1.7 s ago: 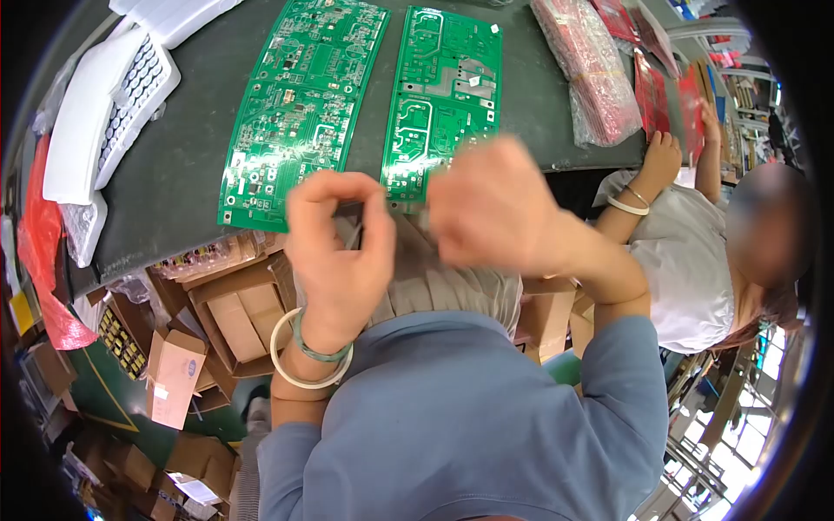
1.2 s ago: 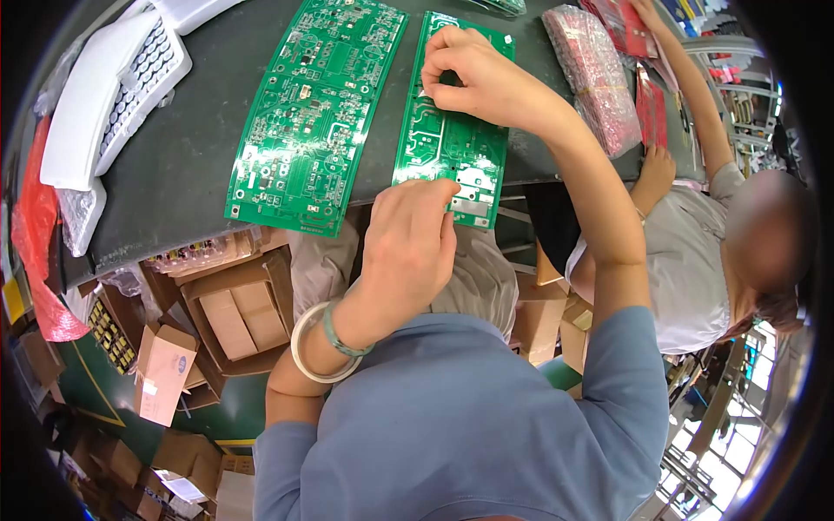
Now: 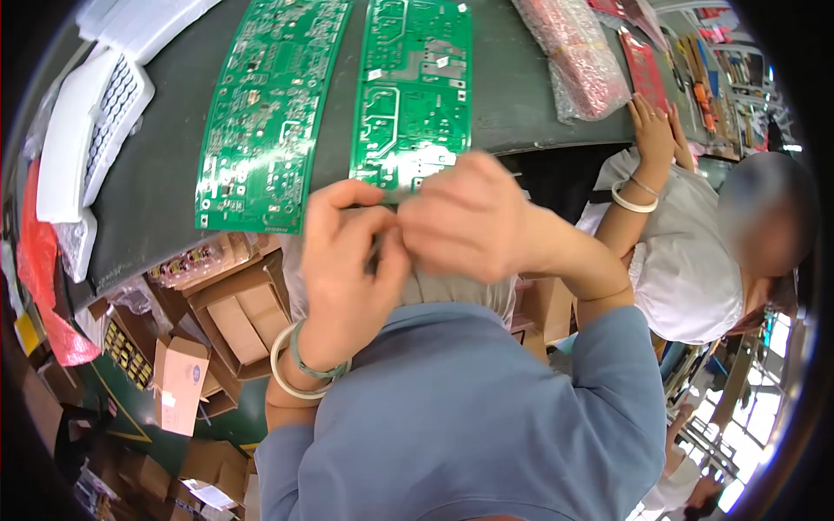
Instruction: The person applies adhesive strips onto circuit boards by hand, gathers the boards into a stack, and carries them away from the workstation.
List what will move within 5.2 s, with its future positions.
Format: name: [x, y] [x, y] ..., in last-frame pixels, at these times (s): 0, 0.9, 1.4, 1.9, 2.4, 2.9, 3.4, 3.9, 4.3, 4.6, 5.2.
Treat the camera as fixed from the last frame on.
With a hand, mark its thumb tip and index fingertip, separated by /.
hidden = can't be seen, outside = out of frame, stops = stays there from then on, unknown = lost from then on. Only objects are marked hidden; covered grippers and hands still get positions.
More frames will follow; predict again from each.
white adhesive tape strip: hidden hidden hidden hidden hidden hidden hidden [378, 241] [380, 262] [382, 267] [393, 247]
left hand: [389, 229]/[391, 219] [431, 203]/[436, 192] [430, 204]/[437, 196] [422, 195]/[439, 168] [409, 206]/[414, 156] [435, 192]/[451, 181] [431, 192]/[448, 178] [377, 236]/[360, 139] [383, 248]/[383, 202] [396, 245]/[397, 240] [393, 245]/[394, 239]
right hand: [431, 231]/[421, 226] [464, 87]/[466, 80] [458, 85]/[470, 78] [462, 196]/[463, 180] [442, 202]/[440, 191] [471, 101]/[479, 94] [463, 96]/[473, 84] [454, 200]/[460, 178] [425, 242]/[422, 237] [427, 240]/[426, 234] [426, 238]/[419, 230]

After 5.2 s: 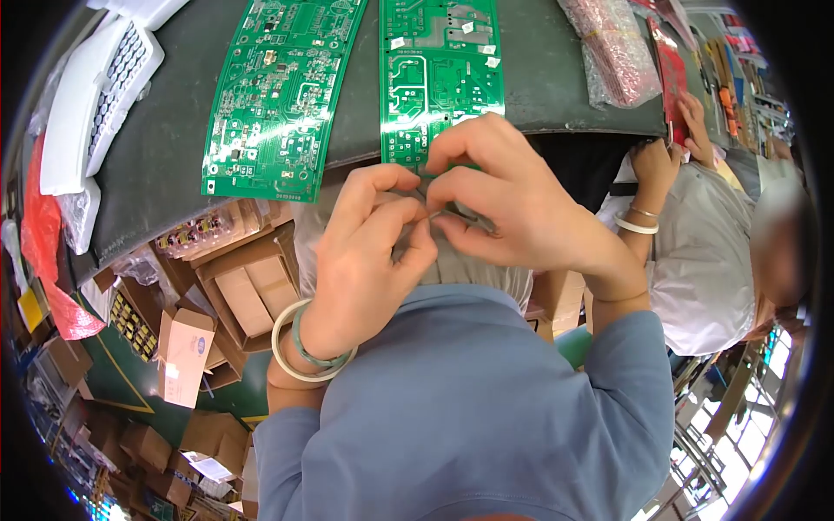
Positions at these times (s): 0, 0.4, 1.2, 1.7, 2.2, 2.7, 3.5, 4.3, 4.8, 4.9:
green circuit board: [442, 52] [442, 52] [440, 57] [442, 56] [434, 17] [434, 17] [428, 8] [436, 15] stops
white adhesive tape strip: [414, 221] hidden hidden hidden [388, 210] [386, 226] hidden [397, 197] [401, 230] [416, 232]
left hand: [415, 219]/[416, 212] [419, 212]/[420, 196] [444, 217]/[445, 205] [444, 208]/[447, 202] [388, 205]/[400, 163] [393, 216]/[390, 205] [444, 204]/[442, 198] [391, 206]/[399, 163] [418, 214]/[415, 166] [430, 218]/[435, 179]
right hand: [450, 214]/[445, 204] [487, 201]/[492, 189] [480, 153]/[488, 142] [483, 192]/[495, 175] [455, 179]/[465, 159] [431, 205]/[429, 200] [413, 121]/[417, 110] [443, 172]/[440, 146] [443, 212]/[441, 200] [453, 216]/[458, 208]

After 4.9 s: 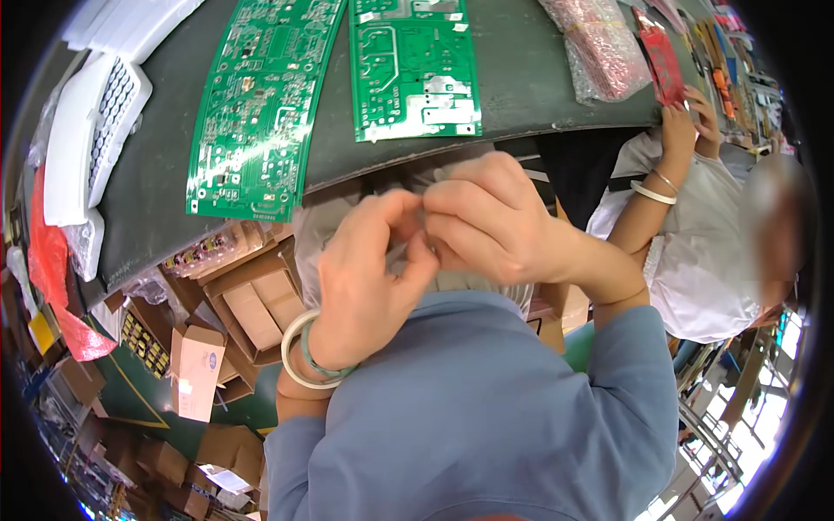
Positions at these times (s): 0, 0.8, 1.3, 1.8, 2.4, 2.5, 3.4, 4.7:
green circuit board: [412, 26] [412, 25] [405, 26] [396, 31] [392, 25] outside outside outside
green circuit board: [261, 94] [261, 94] [261, 94] [261, 94] [261, 94] [261, 94] [267, 122] [262, 91]
green circuit board: hidden hidden hidden hidden hidden hidden [305, 122] [388, 50]
white adhesive tape strip: [401, 247] [333, 226] [298, 216] hidden hidden hidden hidden hidden
left hand: [416, 232]/[415, 195] [425, 186]/[441, 141] [422, 190]/[443, 138] [420, 197]/[443, 139] [423, 204]/[444, 152] [403, 214]/[415, 163] [301, 216]/[215, 179] [282, 243]/[218, 212]
right hand: [440, 228]/[440, 221] [483, 130]/[487, 122] [478, 118]/[487, 107] [463, 57]/[457, 39] [449, 45]/[457, 56] outside/[468, 9] [264, 60]/[188, 52] [441, 96]/[399, 90]

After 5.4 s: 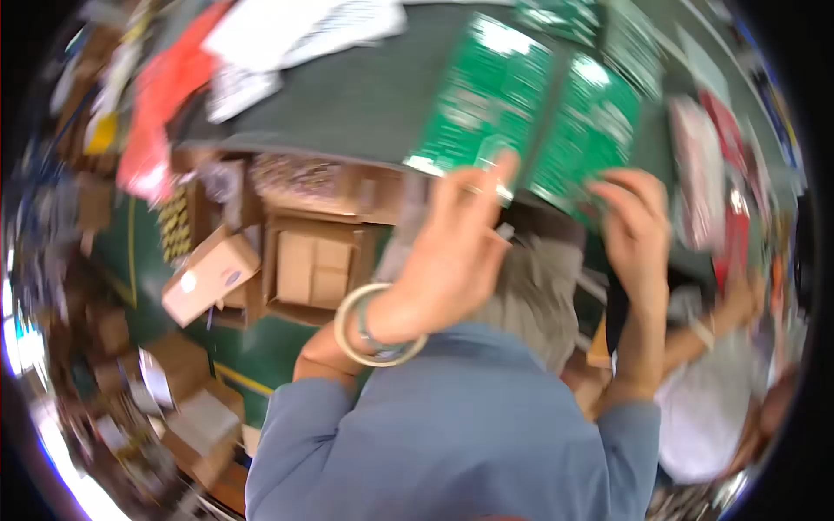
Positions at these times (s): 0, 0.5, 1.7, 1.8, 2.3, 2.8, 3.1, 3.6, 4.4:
green circuit board: [586, 137] [600, 134] [529, 209] [570, 158] [585, 135] [601, 135] [600, 135] [590, 145] [579, 145]
white adhesive tape strip: [503, 232] [507, 249] hidden hidden hidden hidden hidden hidden hidden
left hand: [486, 244]/[505, 160] [506, 253]/[523, 232] [393, 224]/[387, 224] [443, 223]/[434, 214] [454, 242]/[454, 235] [529, 247]/[534, 239] [564, 232]/[574, 224] [590, 208]/[597, 201] [578, 208]/[586, 197]
right hand: [610, 208]/[599, 186] [533, 251]/[534, 238] [471, 194]/[484, 188] [565, 117]/[583, 105] [607, 141]/[629, 111] [644, 81]/[652, 54] [626, 138]/[641, 113] [615, 171]/[634, 136] [632, 94]/[628, 96]

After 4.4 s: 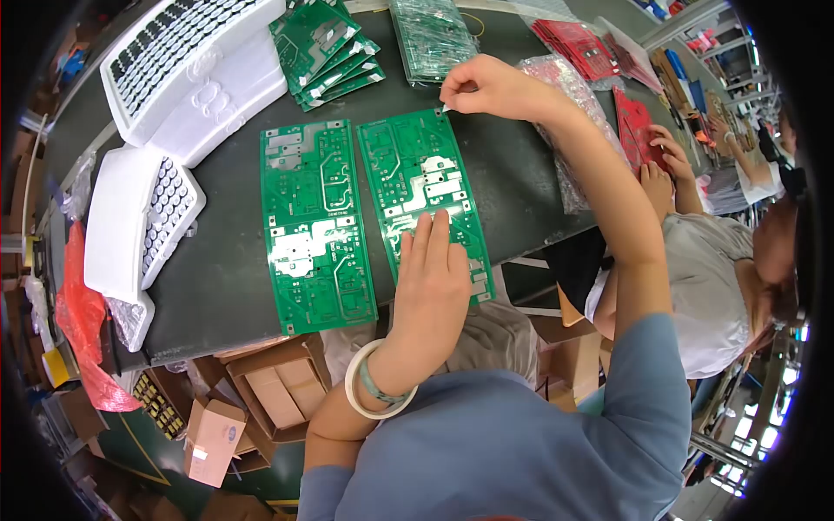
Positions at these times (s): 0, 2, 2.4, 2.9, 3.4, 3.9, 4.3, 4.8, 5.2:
green circuit board: [421, 202] [423, 202] [422, 203] [417, 210] [417, 210] [424, 215] [424, 214] [412, 218] [412, 218]
white adhesive tape strip: hidden hidden hidden [408, 293] hidden hidden hidden [414, 315] [408, 318]
left hand: [449, 269]/[450, 257] [450, 266]/[449, 256] [449, 268]/[450, 256] [392, 301]/[380, 253] [405, 321]/[386, 292] [428, 300]/[434, 262] [424, 304]/[425, 297] [400, 322]/[392, 288] [398, 327]/[397, 313]
right hand: [451, 106]/[450, 106] [444, 110]/[445, 109] [441, 114]/[443, 110] [436, 279]/[428, 263] [430, 315]/[423, 308] [454, 180]/[455, 172] [448, 178]/[450, 168] [431, 294]/[425, 283] [433, 319]/[421, 313]

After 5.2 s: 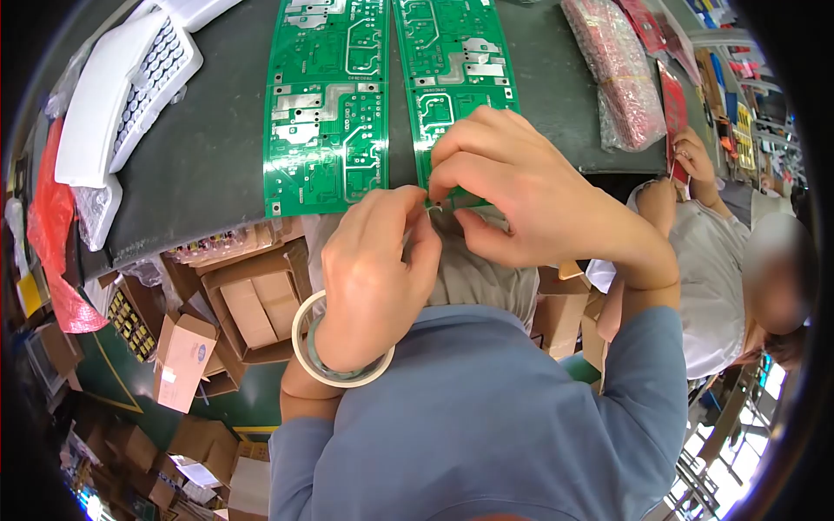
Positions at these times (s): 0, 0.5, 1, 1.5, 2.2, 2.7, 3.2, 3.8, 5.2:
green circuit board: [459, 86] [459, 86] [459, 98] [458, 90] [458, 90] [463, 89] [476, 90] [476, 96] [469, 87]
white adhesive tape strip: [433, 207] hidden hidden hidden hidden hidden hidden [428, 265] hidden
left hand: [416, 219]/[421, 196] [405, 207]/[406, 197] [450, 206]/[455, 188] [414, 225]/[423, 186] [427, 197]/[438, 160] [462, 187]/[489, 151] [445, 209]/[486, 146] [436, 261]/[442, 206] [463, 201]/[469, 197]
right hand: [461, 215]/[453, 200] [461, 227]/[466, 230] [433, 85]/[436, 75] [444, 129]/[448, 110] [502, 216]/[506, 205] [509, 85]/[512, 78] [521, 91]/[535, 77] [470, 244]/[466, 241] [510, 93]/[516, 91]

